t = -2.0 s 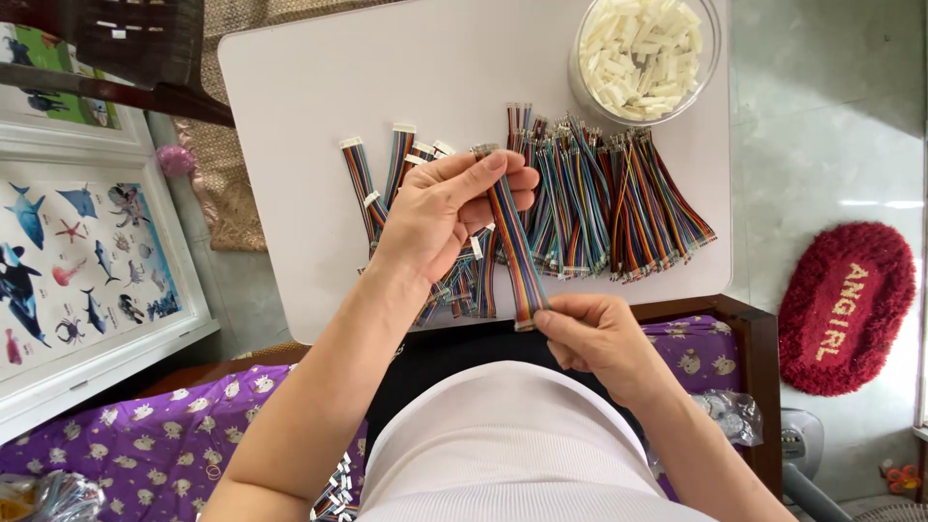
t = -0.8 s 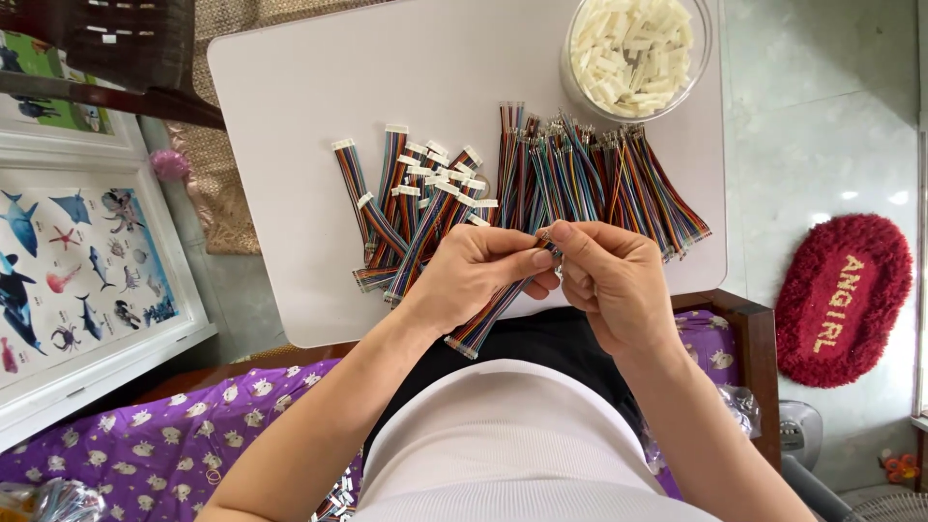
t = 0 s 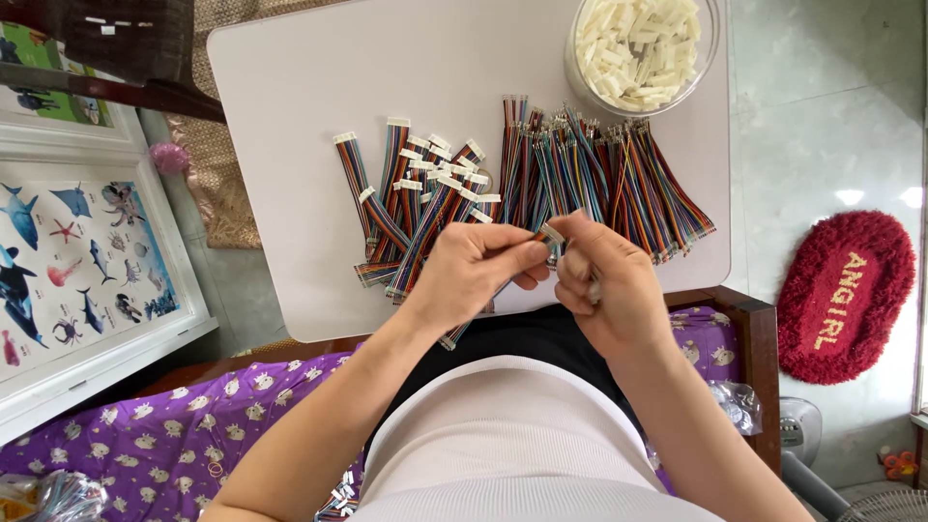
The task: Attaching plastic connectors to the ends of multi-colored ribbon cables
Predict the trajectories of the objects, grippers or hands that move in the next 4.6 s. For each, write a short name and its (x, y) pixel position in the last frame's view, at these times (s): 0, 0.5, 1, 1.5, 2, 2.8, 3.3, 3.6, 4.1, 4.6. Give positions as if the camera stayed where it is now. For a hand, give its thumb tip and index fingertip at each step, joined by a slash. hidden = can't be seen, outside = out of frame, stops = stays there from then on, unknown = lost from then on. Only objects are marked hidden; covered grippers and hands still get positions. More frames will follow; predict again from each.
multi-colored ribbon cable: (493, 290) (474, 311) (465, 298) (460, 301) (465, 304) (452, 305) (450, 305) (451, 304) (453, 310) (452, 313)
white plastic connector: hidden (551, 268) (543, 267) (546, 258) (530, 269) (541, 282) (540, 283) (538, 284) (535, 282) (529, 285)
handful of white plastic connectors: (593, 290) (567, 266) (553, 267) (553, 290) (552, 294) hidden hidden (585, 279) (579, 283) (573, 287)
left hand: (544, 250)/(552, 253) (525, 289)/(534, 290) (512, 274)/(523, 273) (510, 281)/(518, 284) (523, 289)/(529, 288) (527, 302)/(521, 308) stops
right hand: (577, 216)/(552, 222) (553, 252)/(537, 234) (539, 269)/(527, 246) (547, 260)/(530, 243) (537, 270)/(527, 257) (553, 286)/(536, 267) (552, 286)/(541, 268) (547, 285)/(539, 267) (542, 286)/(538, 272) (531, 287)/(530, 273)

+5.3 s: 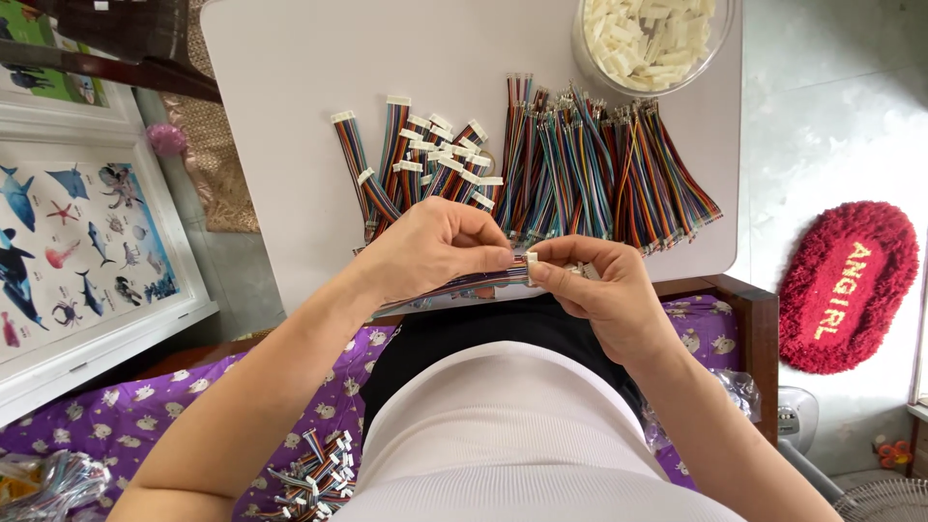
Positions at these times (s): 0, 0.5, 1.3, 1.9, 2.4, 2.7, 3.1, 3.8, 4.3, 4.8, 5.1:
multi-colored ribbon cable: (452, 286) (464, 280) (470, 278) (472, 258) (478, 257) (472, 263) hidden hidden (427, 211) stops
multi-colored ribbon cable: hidden hidden hidden hidden hidden hidden hidden hidden (681, 170) (615, 207) (595, 187)
white plastic connector: (532, 265) (539, 265) (532, 268) (529, 251) (529, 248) (519, 241) (425, 149) stops
left hand: (513, 261)/(513, 268) (511, 249)/(497, 260) (512, 263)/(513, 277) (510, 259)/(501, 269) (505, 263)/(499, 278) (501, 254)/(504, 269) (439, 194)/(401, 146) (474, 204)/(460, 154) (484, 207)/(473, 161) (601, 243)/(610, 261) (582, 247)/(591, 241)
right hand: (533, 270)/(530, 257) (542, 268)/(536, 254) (525, 270)/(526, 260) (529, 255)/(528, 242) (529, 252)/(528, 241) (530, 252)/(531, 239) (698, 227)/(710, 212) (729, 206)/(731, 210) (689, 239)/(694, 222) (593, 284)/(587, 277) (586, 272)/(575, 268)

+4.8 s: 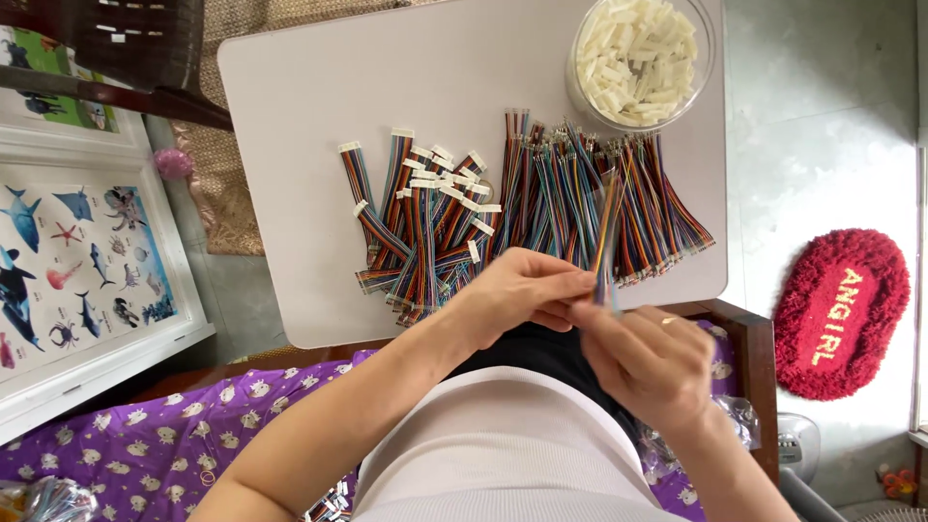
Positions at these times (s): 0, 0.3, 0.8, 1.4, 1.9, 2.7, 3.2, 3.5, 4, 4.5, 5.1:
multi-colored ribbon cable: (606, 244) (587, 224) (552, 237) (505, 318) (510, 307) (482, 313) (478, 315) (480, 329) (486, 335) (479, 333) (475, 332)
white plastic connector: hidden hidden hidden hidden hidden (570, 283) (549, 293) (537, 302) (558, 303) (557, 314) (557, 314)
left hand: (593, 278)/(602, 295) (575, 281)/(584, 276) (569, 264)/(579, 260) (574, 279)/(572, 282) (562, 270)/(565, 272) (532, 284)/(542, 287) (534, 313)/(543, 312) (535, 331)/(543, 327) (551, 338)/(557, 336) (551, 337)/(547, 334) (546, 332)/(545, 329)
right hand: (586, 318)/(580, 311) (580, 305)/(569, 301) (549, 322)/(551, 334) (578, 247)/(564, 243) (590, 233)/(573, 284) (577, 279)/(559, 256) (556, 298)/(549, 277) (546, 316)/(543, 294) (564, 308)/(549, 275) (568, 319)/(555, 304) (570, 319)/(555, 302)

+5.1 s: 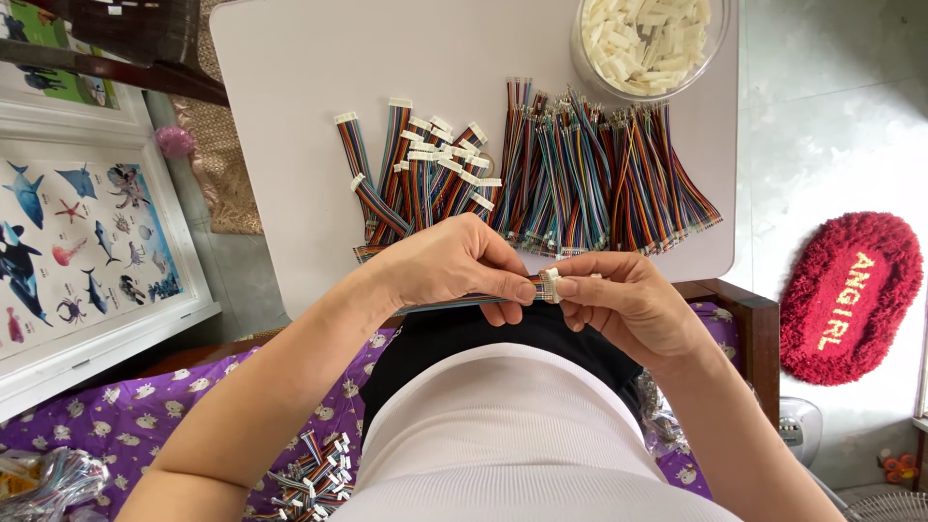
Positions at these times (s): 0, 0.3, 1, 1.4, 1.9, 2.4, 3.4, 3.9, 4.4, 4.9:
multi-colored ribbon cable: (467, 300) (467, 300) (463, 300) (456, 299) (448, 297) (471, 268) (462, 278) (385, 221) stops
multi-colored ribbon cable: hidden hidden hidden hidden hidden hidden hidden (649, 187) (651, 188) (573, 220)
white plastic connector: (551, 284) (552, 281) (546, 283) (535, 273) (519, 280) (517, 261) (514, 261) (365, 166) stops
handful of white plastic connectors: (594, 277) (596, 274) (591, 278) (579, 277) (568, 282) (563, 270) (558, 264) hidden hidden hidden
left hand: (537, 299)/(537, 297) (538, 298)/(537, 297) (529, 296)/(528, 296) (526, 286)/(524, 295) (511, 291)/(510, 306) (506, 270)/(495, 290) (504, 259)/(507, 272) (443, 191)/(421, 150) (480, 206)/(468, 163) (614, 238)/(610, 267)
right hand: (564, 289)/(549, 272) (565, 285)/(550, 268) (552, 286)/(546, 271) (537, 279)/(540, 264) (524, 287)/(524, 271) (521, 263)/(523, 251) (520, 266)/(520, 256) (643, 239)/(665, 234) (652, 239)/(665, 240) (599, 269)/(599, 265)

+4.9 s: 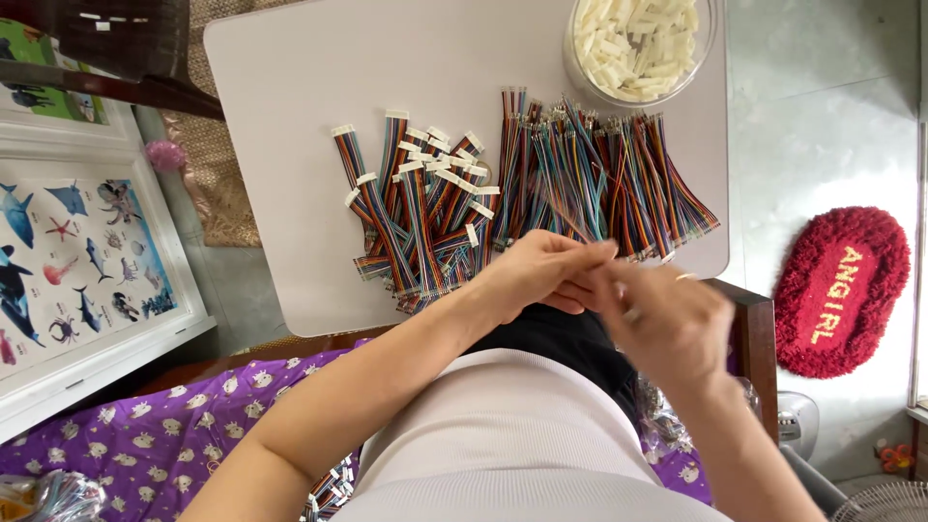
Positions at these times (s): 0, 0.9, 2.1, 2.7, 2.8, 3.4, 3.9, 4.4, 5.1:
multi-colored ribbon cable: (576, 229) (535, 200) (503, 309) (498, 311) (497, 309) (488, 292) (485, 289) (464, 299) (472, 315)
white plastic connector: hidden hidden hidden hidden hidden hidden hidden (557, 253) (535, 285)
left hand: (618, 247)/(614, 275) (565, 265)/(572, 260) (564, 270)/(568, 273) (545, 265)/(548, 272) (554, 263)/(556, 270) (543, 259)/(547, 255) (541, 257)/(546, 255) (522, 264)/(531, 265) (536, 318)/(542, 317)
right hand: (602, 277)/(603, 273) (543, 282)/(546, 298) (558, 225)/(534, 227) (569, 231)/(540, 236) (565, 230)/(533, 239) (573, 233)/(539, 245) (572, 244)/(545, 249) (579, 262)/(542, 229) (545, 298)/(532, 277)

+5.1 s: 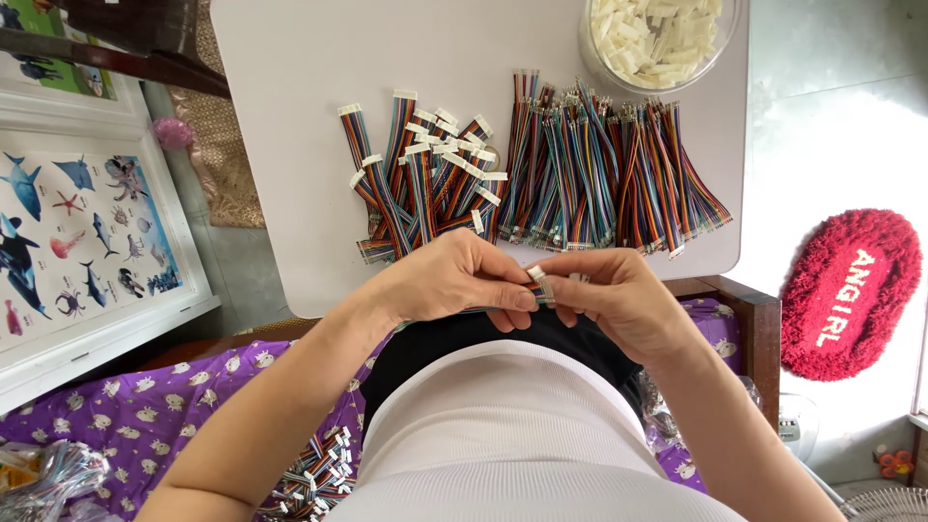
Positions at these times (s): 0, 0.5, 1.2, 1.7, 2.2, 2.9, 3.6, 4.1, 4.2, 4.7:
multi-colored ribbon cable: (471, 302) (458, 301) (459, 299) (459, 298) (459, 296) (471, 313) (487, 312) (484, 318) (484, 317) (476, 321)
white plastic connector: (536, 274) (544, 281) (543, 281) (547, 281) (547, 279) (556, 283) hidden hidden hidden (551, 275)
handful of white plastic connectors: (574, 277) hidden hidden hidden hidden (573, 304) hidden hidden hidden (583, 280)
left hand: (536, 307)/(542, 307) (529, 302)/(532, 302) (528, 300)/(535, 296) (531, 298)/(540, 296) (531, 296)/(538, 292) (544, 304)/(548, 299) (555, 281)/(562, 273) (552, 284)/(560, 282) (547, 280)/(555, 280) (545, 320)/(550, 317)
right hand: (546, 288)/(534, 267) (555, 290)/(540, 262) (551, 286)/(537, 260) (557, 285)/(542, 266) (560, 281)/(543, 266) (564, 278)/(550, 278) (571, 271)/(559, 257) (557, 259)/(544, 248) (559, 257)/(543, 251) (556, 281)/(546, 259)

